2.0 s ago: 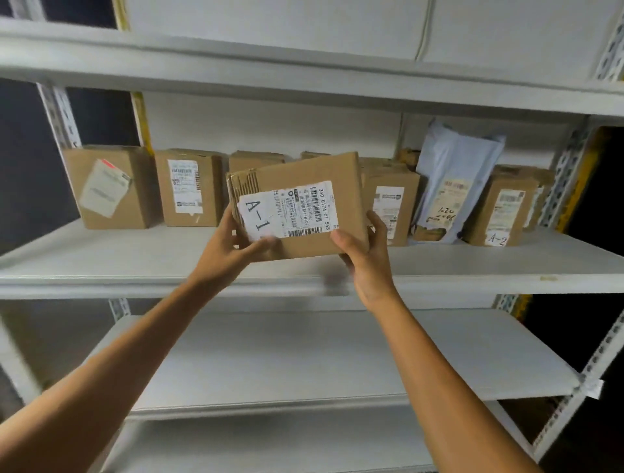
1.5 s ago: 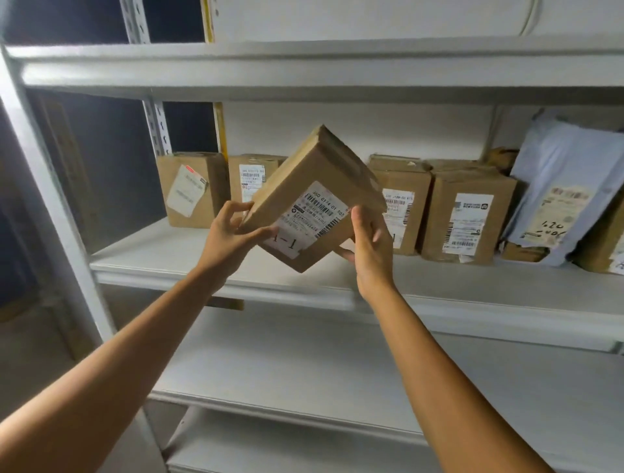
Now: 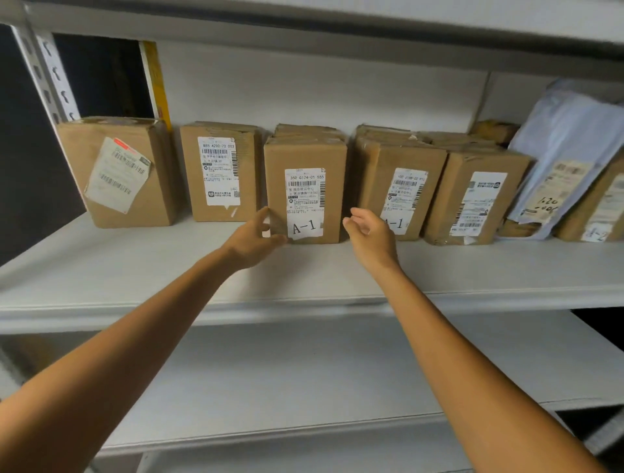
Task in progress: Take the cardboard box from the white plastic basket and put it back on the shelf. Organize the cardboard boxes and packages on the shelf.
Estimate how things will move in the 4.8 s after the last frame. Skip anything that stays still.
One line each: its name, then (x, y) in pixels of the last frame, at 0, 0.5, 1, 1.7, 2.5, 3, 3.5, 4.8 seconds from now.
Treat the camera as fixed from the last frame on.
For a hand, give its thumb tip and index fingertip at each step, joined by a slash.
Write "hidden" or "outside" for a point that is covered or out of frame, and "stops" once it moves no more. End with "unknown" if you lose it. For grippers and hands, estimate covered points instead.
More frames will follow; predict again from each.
cardboard box with cream label and A-2 tag: (600, 203) (600, 203) (600, 203) (600, 203) (599, 196) (587, 196) (590, 197) (594, 195)
cardboard box with white label and A-2 tag: outside outside outside outside outside outside outside (606, 180)
left hand: (287, 241)/(281, 224) (432, 263)/(426, 218) outside (606, 236)/outside (580, 222)/(592, 211) (537, 205)/(565, 162) (571, 210)/(588, 179) outside
right hand: (345, 219)/(350, 209) (462, 247)/(468, 219) outside outside (620, 186)/(623, 187) (607, 186)/(603, 190) (600, 202)/(601, 195) (623, 181)/outside

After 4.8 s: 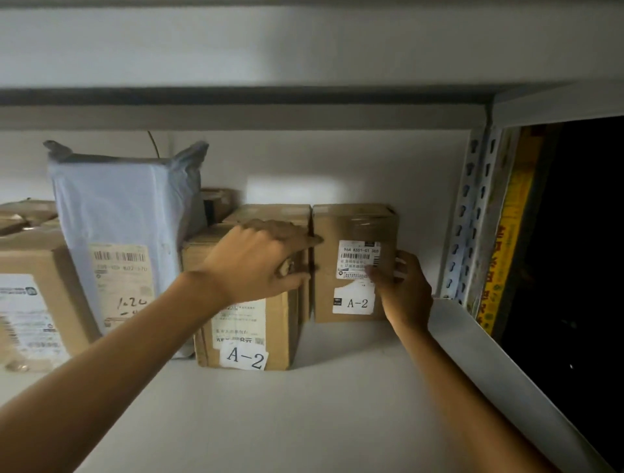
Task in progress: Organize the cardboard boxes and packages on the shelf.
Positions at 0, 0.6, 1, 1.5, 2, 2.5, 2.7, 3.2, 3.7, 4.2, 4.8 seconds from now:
cardboard box with white label and A-2 tag: (354, 263) (344, 263) (343, 263) (342, 268) (342, 268) (342, 268) (342, 268) (342, 268) (342, 268) (342, 268) hidden
left hand: (307, 273)/(313, 234) (299, 341)/(291, 252) (282, 348)/(278, 267) (196, 354)/(217, 303) outside outside outside outside outside outside outside
right hand: (366, 266)/(387, 256) (358, 268)/(377, 257) (362, 277)/(377, 257) (300, 304)/(312, 284) (120, 324)/(147, 303) (189, 306)/(242, 279) (189, 310)/(257, 279) (177, 322)/(246, 281) (75, 376)/(133, 329) outside outside

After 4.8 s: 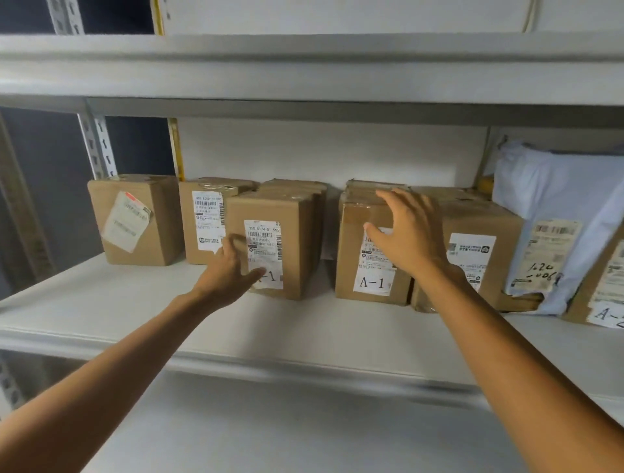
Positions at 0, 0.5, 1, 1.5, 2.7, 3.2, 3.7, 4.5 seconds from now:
cardboard box labeled A-1: (270, 244) (300, 245) (303, 246) (298, 245) (313, 245) stops
cardboard box with tilted red-marked label: (134, 220) (134, 220) (134, 220) (134, 220) (134, 220) (134, 220) (150, 222) (209, 221)
cardboard box with white shipping label: (210, 220) (210, 220) (210, 220) (210, 220) (210, 220) (210, 220) (202, 220) (247, 222)
left hand: (261, 271)/(245, 243) (295, 258)/(270, 223) (298, 255)/(275, 222) (283, 234)/(265, 206) (128, 219)/(128, 192) (100, 220)/(101, 195) (115, 221)/(94, 189) (186, 229)/(165, 200)
right hand: (365, 222)/(380, 191) (356, 224)/(382, 197) (366, 231)/(399, 201) (363, 213)/(378, 189) (187, 193)/(197, 171) (156, 195)/(167, 174) (166, 206)/(171, 179) (229, 213)/(231, 182)

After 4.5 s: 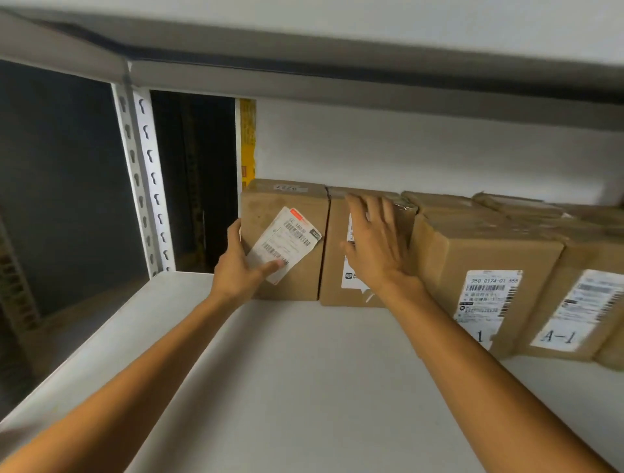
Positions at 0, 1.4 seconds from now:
left hand: (283, 261)/(246, 218) (270, 274)/(252, 244)
right hand: (345, 239)/(350, 196) (345, 277)/(360, 246)

